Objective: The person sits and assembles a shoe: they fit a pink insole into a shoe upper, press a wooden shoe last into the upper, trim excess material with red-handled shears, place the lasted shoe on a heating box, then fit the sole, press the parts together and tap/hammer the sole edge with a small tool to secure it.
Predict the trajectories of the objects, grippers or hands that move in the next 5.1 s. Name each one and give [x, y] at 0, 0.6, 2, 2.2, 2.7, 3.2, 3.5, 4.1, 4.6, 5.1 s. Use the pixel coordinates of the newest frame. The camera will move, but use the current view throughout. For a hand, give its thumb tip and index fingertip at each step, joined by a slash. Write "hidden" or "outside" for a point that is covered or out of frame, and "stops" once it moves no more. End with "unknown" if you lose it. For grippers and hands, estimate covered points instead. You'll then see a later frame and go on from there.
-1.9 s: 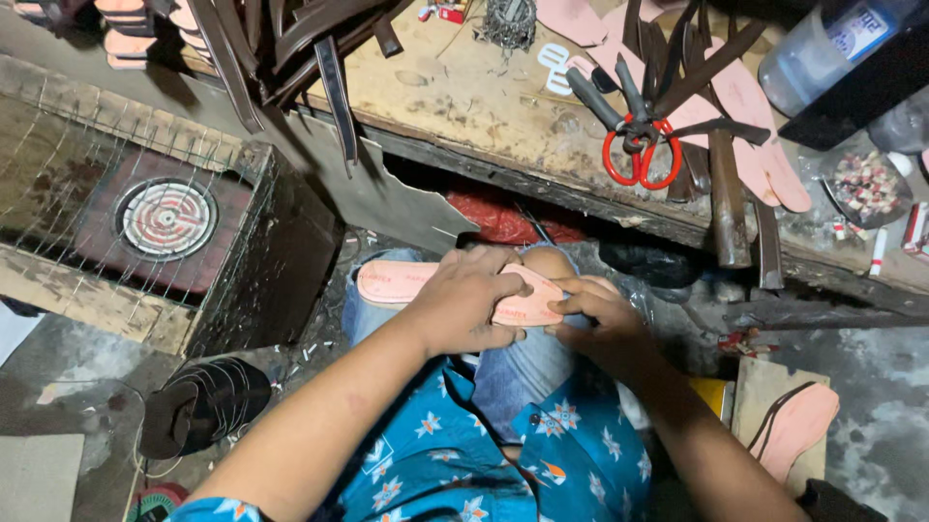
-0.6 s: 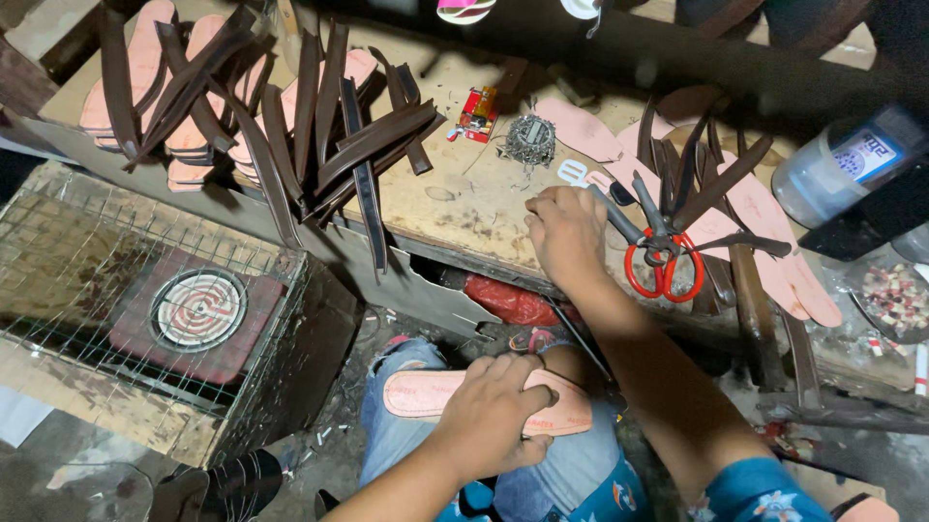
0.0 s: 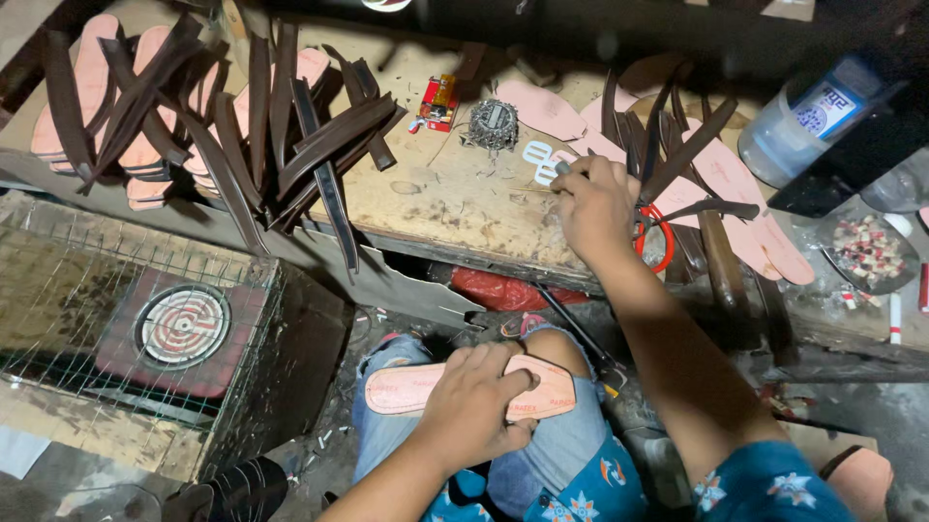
right hand: [567, 194]/[557, 188] [570, 199]/[558, 195] [564, 239]/[567, 231] [537, 209]/[533, 199] [524, 189]/[532, 181] [575, 314]/[571, 304] [599, 318]/[592, 315] [598, 342]/[588, 343] [570, 266]/[574, 259] [527, 181]/[523, 174]

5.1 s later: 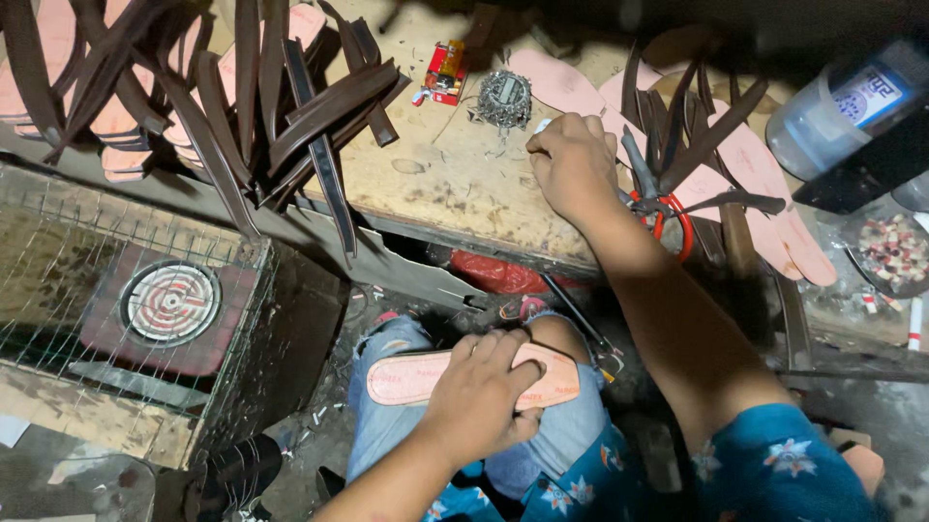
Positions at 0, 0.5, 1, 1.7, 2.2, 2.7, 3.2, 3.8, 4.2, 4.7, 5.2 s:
right hand: [536, 160]/[532, 152] [530, 157]/[508, 155] [512, 167]/[507, 161] [561, 224]/[554, 214] [569, 375]/[570, 367] [558, 378]/[559, 372] [554, 383]/[553, 381] [550, 383]/[553, 373] [553, 385]/[555, 375] [557, 382]/[563, 384] [552, 390]/[565, 387]

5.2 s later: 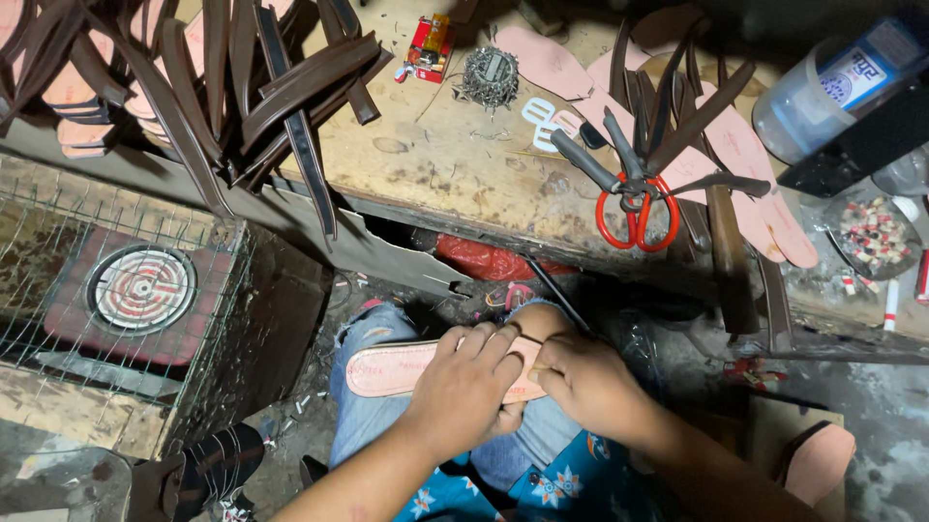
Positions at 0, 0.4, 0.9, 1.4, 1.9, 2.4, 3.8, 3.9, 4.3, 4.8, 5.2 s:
right hand: [536, 374]/[549, 371] [535, 375]/[544, 368] [536, 369]/[538, 354] [531, 368]/[528, 351] [546, 206]/[549, 197] [506, 106]/[512, 85] [547, 373]/[547, 364] [542, 371]/[542, 363] [536, 371]/[541, 366] [534, 368]/[536, 364] [614, 322]/[627, 306]

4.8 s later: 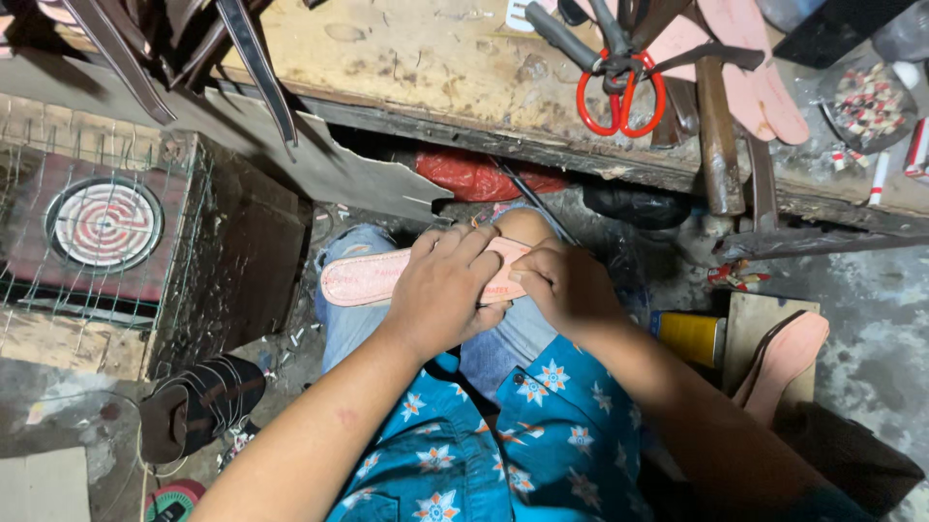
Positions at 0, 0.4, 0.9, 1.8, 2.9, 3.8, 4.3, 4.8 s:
wooden shoe last with pink insole: [430, 274] [436, 271] [436, 269] [433, 268] [433, 270] [422, 249] [396, 320] [389, 323]
wooden-handled hammer: [717, 128] [717, 128] [729, 107] [588, 318] [637, 323] [704, 157] [665, 80] [488, 79]
left hand: [497, 314]/[495, 266] [502, 309]/[496, 263] [504, 309]/[497, 261] [499, 307]/[498, 265] [511, 304]/[508, 250] [489, 283]/[501, 241] [403, 259]/[393, 212] [389, 269]/[386, 229]
right hand: [520, 274]/[522, 271] [600, 221]/[613, 202] [714, 140]/[747, 108] [577, 335]/[598, 288] [615, 359]/[635, 318] [678, 202]/[725, 164] [649, 130]/[693, 98] [507, 128]/[524, 79]

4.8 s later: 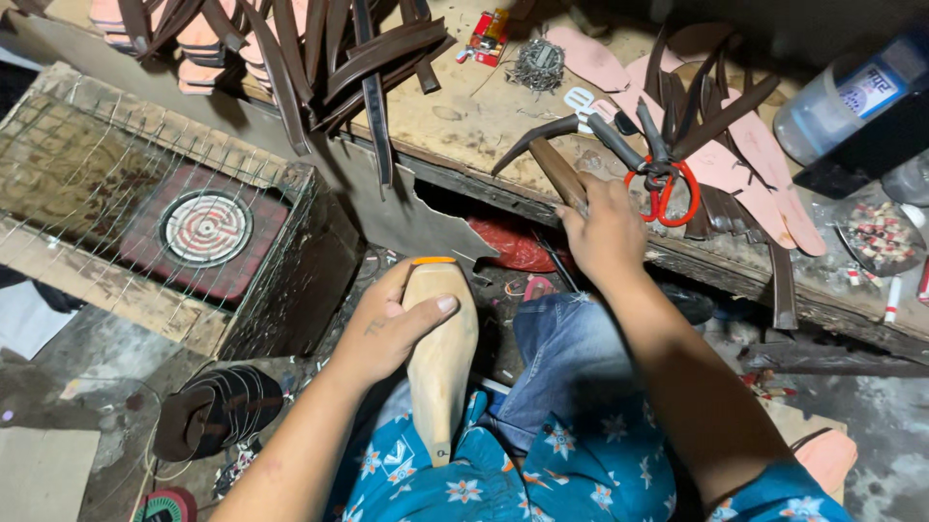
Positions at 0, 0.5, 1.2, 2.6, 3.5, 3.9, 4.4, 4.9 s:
wooden shoe last with pink insole: [440, 352] [438, 355] [450, 357] [452, 351] [456, 392] [455, 392] [457, 387] [454, 381]
red-handled shears: [662, 183] [662, 183] [710, 178] [655, 287] [569, 367] [570, 370] [583, 349] [537, 347]
left hand: [451, 305]/[452, 273] [442, 303]/[448, 280] [458, 300]/[464, 268] [454, 295]/[464, 268] [493, 376]/[506, 346] [488, 380]/[506, 346] [497, 374]/[506, 333] [481, 354]/[492, 320]
right hand: [561, 212]/[582, 176] [576, 192]/[588, 178] [710, 202]/[755, 173] [644, 332]/[632, 298] [569, 425]/[585, 367] [569, 431]/[598, 390] [581, 392]/[611, 368] [522, 406]/[541, 338]

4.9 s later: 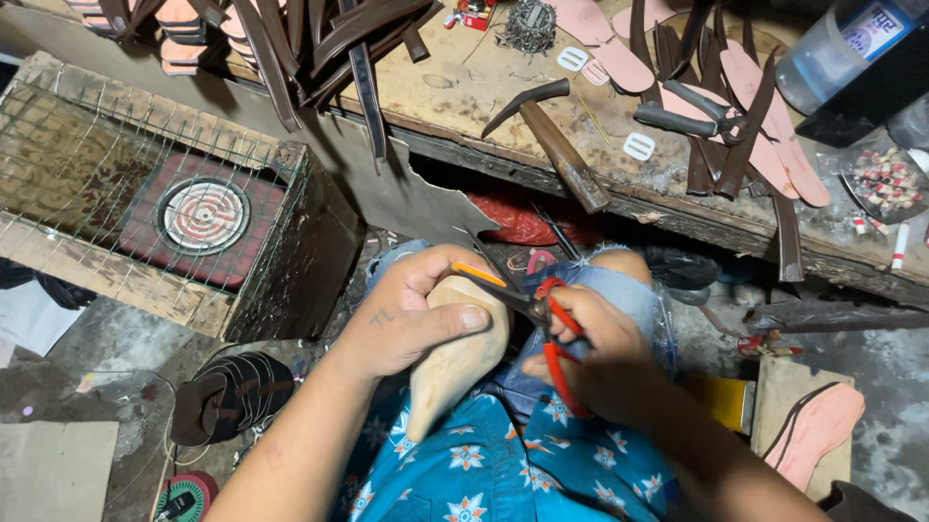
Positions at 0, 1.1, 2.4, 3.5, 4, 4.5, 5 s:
wooden shoe last with pink insole: [457, 348] [465, 367] [492, 387] [507, 360] [510, 331] [418, 268] [7, 410]
red-handled shears: [540, 312] [592, 346] [634, 375] [734, 281] [822, 200] [799, 204] hidden
left hand: [483, 319]/[493, 286] [511, 382]/[536, 342] [537, 402]/[566, 373] [563, 346]/[565, 335] [467, 398]/[469, 304] [393, 379]/[368, 297] [99, 421]/[14, 434]
right hand: [528, 373]/[545, 304] [590, 400]/[610, 351] [647, 425]/[655, 379] [736, 319]/[757, 302] [802, 221]/[852, 226] [772, 206]/[817, 216] [601, 272]/[610, 264]

